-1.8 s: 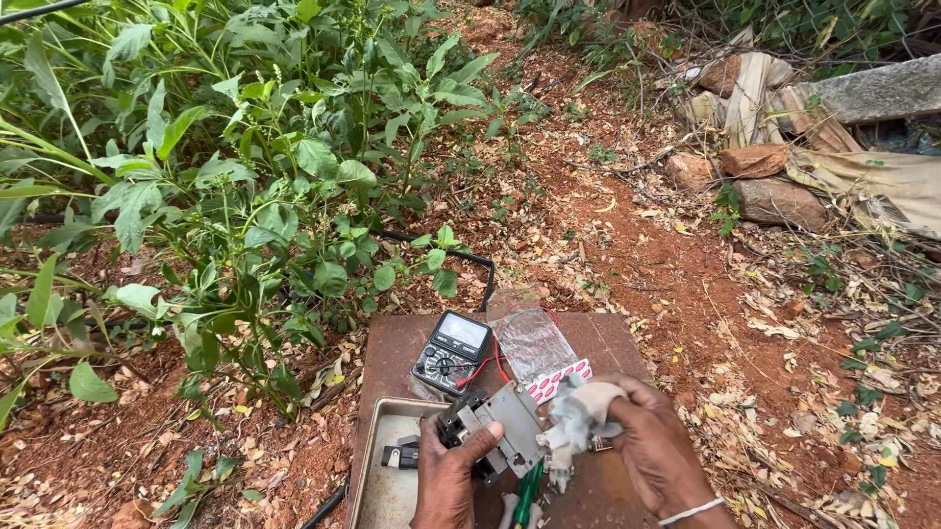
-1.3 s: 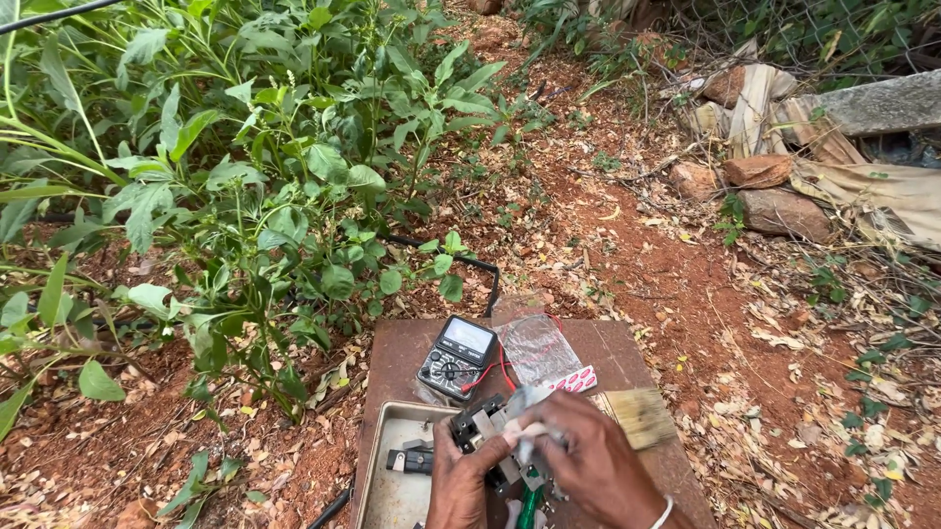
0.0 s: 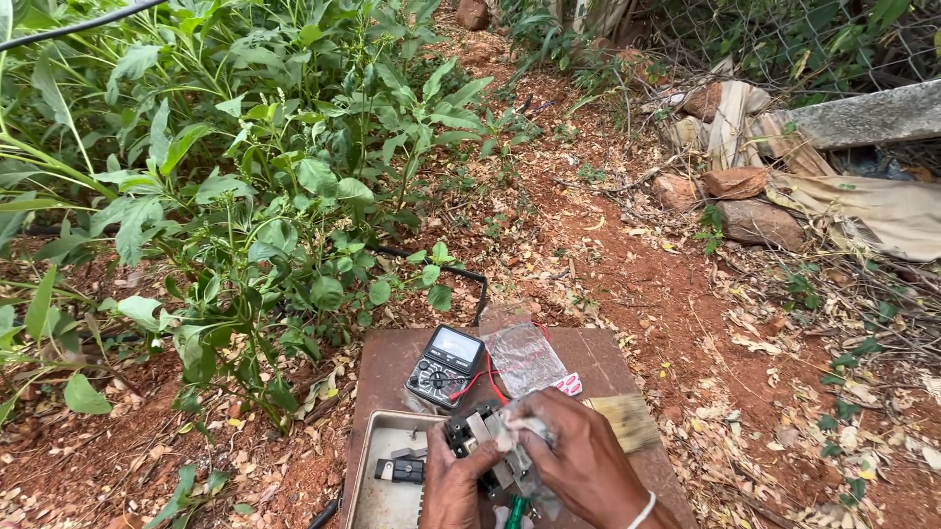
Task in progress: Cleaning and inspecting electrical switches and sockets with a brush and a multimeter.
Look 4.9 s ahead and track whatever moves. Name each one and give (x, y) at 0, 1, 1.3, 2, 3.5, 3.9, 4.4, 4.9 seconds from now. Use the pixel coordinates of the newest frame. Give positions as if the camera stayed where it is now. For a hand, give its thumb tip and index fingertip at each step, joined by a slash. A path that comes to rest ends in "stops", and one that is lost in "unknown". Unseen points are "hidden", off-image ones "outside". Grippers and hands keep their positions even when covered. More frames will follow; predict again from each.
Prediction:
grey contactor base housing: (523, 448) (507, 419) (508, 410) (516, 445) (535, 421) (543, 400) (532, 426) (541, 439)
black contactor switch block: (475, 441) (451, 433) (459, 431) (462, 432) (482, 444) (494, 445) (496, 447) (483, 439)
grey-white cleaning cloth: (526, 429) (514, 485) (529, 461) (534, 442) (534, 512) stops
left hand: (497, 437)/(468, 407) (476, 418)/(449, 408) (481, 418)/(458, 403) (486, 426)/(458, 409) (503, 420)/(474, 409) (506, 427)/(477, 417) (503, 441)/(489, 411) (500, 438)/(474, 409)
right hand: (526, 433)/(517, 427) (533, 493)/(518, 441) (537, 415)/(544, 373) (543, 396)/(543, 364) (562, 403)/(550, 402) (565, 393)/(559, 391) (570, 429)/(554, 421) (583, 437)/(555, 424)

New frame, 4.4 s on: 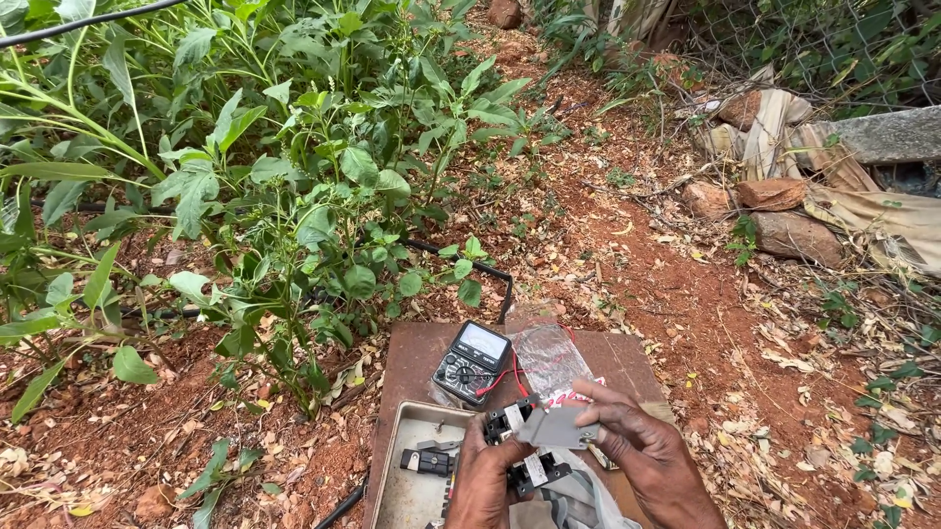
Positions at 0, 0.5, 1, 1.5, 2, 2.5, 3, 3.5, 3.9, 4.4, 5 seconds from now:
grey contactor base housing: (559, 428) (566, 441) (577, 458) (568, 456) (561, 462) (557, 465) (552, 467) (558, 463) (561, 469) (549, 478) (547, 478)
left hand: (530, 440)/(514, 410) (525, 438)/(498, 407) (539, 443)/(508, 411) (551, 452)/(533, 427) (540, 467)/(543, 438) (528, 466)/(531, 441) (525, 459)/(544, 449) (539, 467)/(542, 426) (519, 470)/(550, 440) (564, 461)/(546, 425) (558, 468)/(539, 430)
right hand: (597, 434)/(582, 424) (610, 442)/(581, 427) (604, 446)/(604, 419) (596, 443)/(580, 410) (578, 448)/(575, 419) (562, 502)/(550, 408) (553, 499)/(551, 412) (571, 527)/(548, 403) outside/(546, 414) outside/(528, 423) outside/(535, 421)

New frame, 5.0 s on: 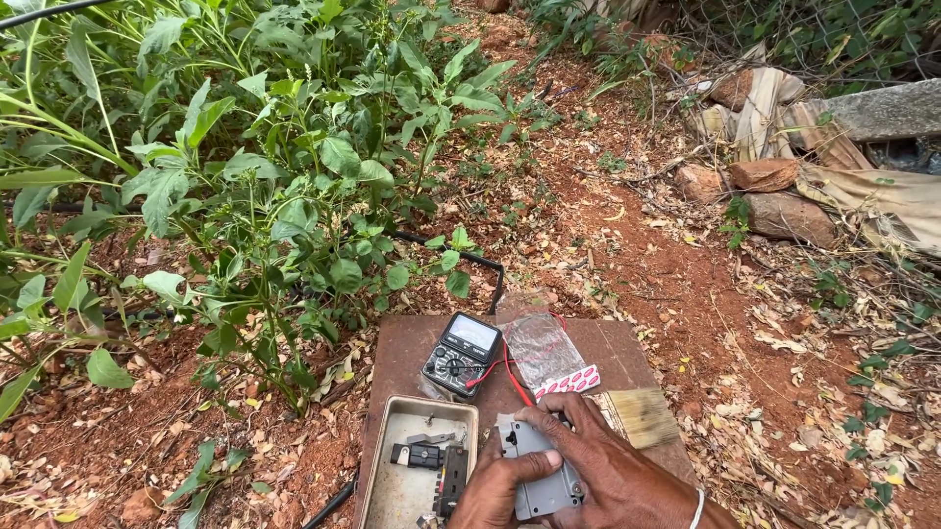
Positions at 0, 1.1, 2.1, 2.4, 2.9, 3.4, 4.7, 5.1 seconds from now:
grey contactor base housing: (540, 466) (489, 438) (503, 442) (506, 447) (511, 451) (513, 451) (534, 462) (534, 467)
grey-white cleaning cloth: hidden (539, 464) (588, 500) (590, 522) stops
left hand: (550, 456)/(532, 419) (496, 428)/(476, 408) (511, 435)/(472, 421) (515, 442)/(484, 422) (519, 438)/(486, 425) (520, 438)/(478, 430) (544, 453)/(514, 424) (540, 462)/(520, 425)
right hand: (560, 520)/(525, 410) (518, 507)/(535, 434) (589, 500)/(579, 478) (562, 493)/(552, 486) (561, 493)/(550, 464) (557, 490)/(552, 469) (532, 433)/(539, 424) (526, 431)/(529, 420)

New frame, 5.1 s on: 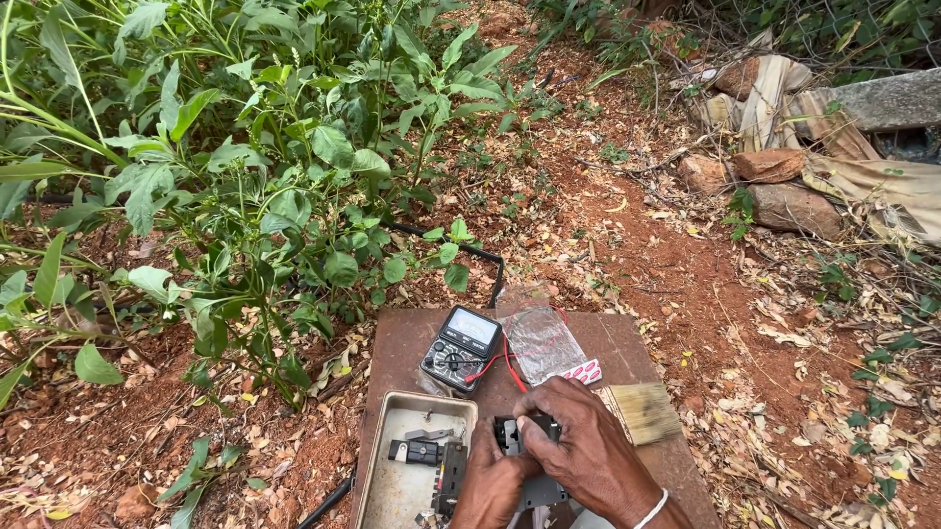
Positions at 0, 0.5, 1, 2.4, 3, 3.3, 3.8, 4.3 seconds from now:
left hand: (538, 459)/(518, 421) (542, 458)/(526, 428) (542, 460)/(524, 427) (547, 470)/(528, 431) (547, 466)/(523, 433) (547, 469)/(527, 441) (540, 463)/(525, 427) (536, 465)/(520, 427)

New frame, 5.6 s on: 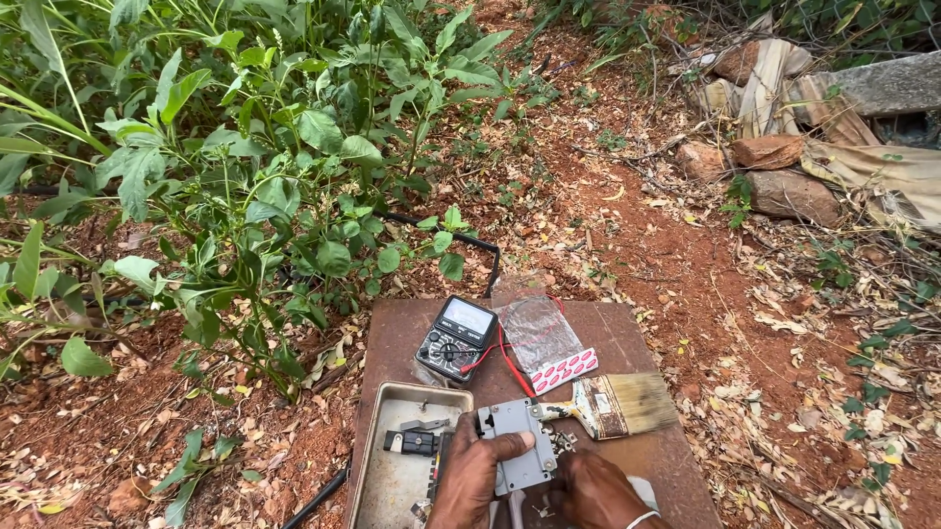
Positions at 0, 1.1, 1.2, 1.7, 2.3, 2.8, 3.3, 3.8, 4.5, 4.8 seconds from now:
grey contactor base housing: (518, 445) (521, 445) (521, 445) (517, 444) (514, 441) (528, 451) (533, 451) stops
left hand: (526, 441)/(501, 412) (531, 441)/(507, 412) (531, 436)/(504, 411) (526, 441)/(506, 413) (524, 430)/(500, 403) (535, 447)/(494, 420) (542, 446)/(519, 428) (547, 444)/(524, 424) (544, 452)/(499, 424) (544, 455)/(499, 420)
right hand: (566, 492)/(566, 480) (542, 507)/(539, 495) (540, 514)/(534, 498) (539, 497)/(530, 463) (558, 425)/(555, 426) (538, 434)/(535, 420) (579, 404)/(565, 414) (560, 429)/(548, 416) (545, 440)/(536, 429) (543, 438)/(538, 434)

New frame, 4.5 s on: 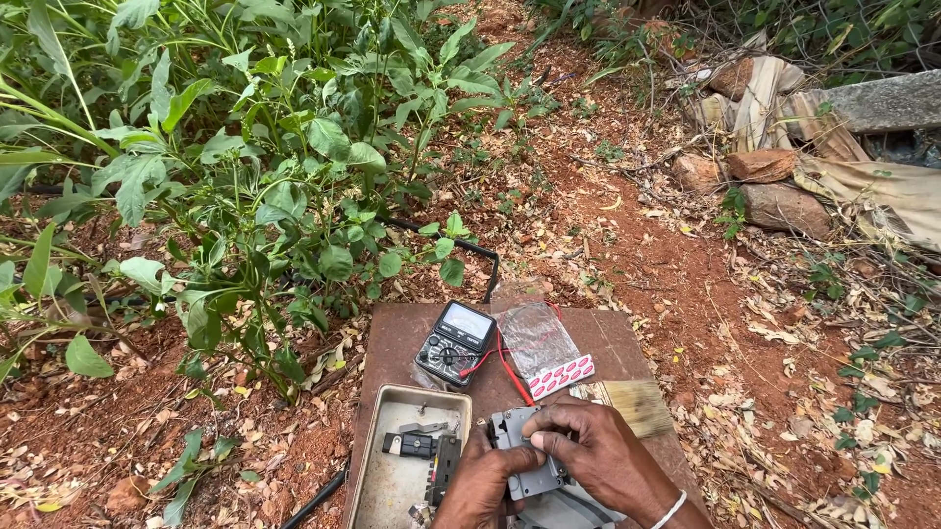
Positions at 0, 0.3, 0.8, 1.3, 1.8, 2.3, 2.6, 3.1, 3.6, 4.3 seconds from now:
left hand: (536, 454)/(492, 426) (537, 457)/(492, 422) (543, 453)/(496, 423) (542, 459)/(514, 432) (542, 461)/(515, 430) (540, 459)/(515, 426) (539, 454)/(513, 423) (536, 454)/(512, 416) stops
right hand: (538, 441)/(529, 431) (536, 439)/(531, 436) (556, 415)/(548, 403) (553, 419)/(549, 412) (543, 418)/(555, 418) (541, 414)/(550, 402) (539, 416)/(547, 403) (540, 419)/(550, 398) (530, 413)/(542, 390) (534, 406)/(546, 398)

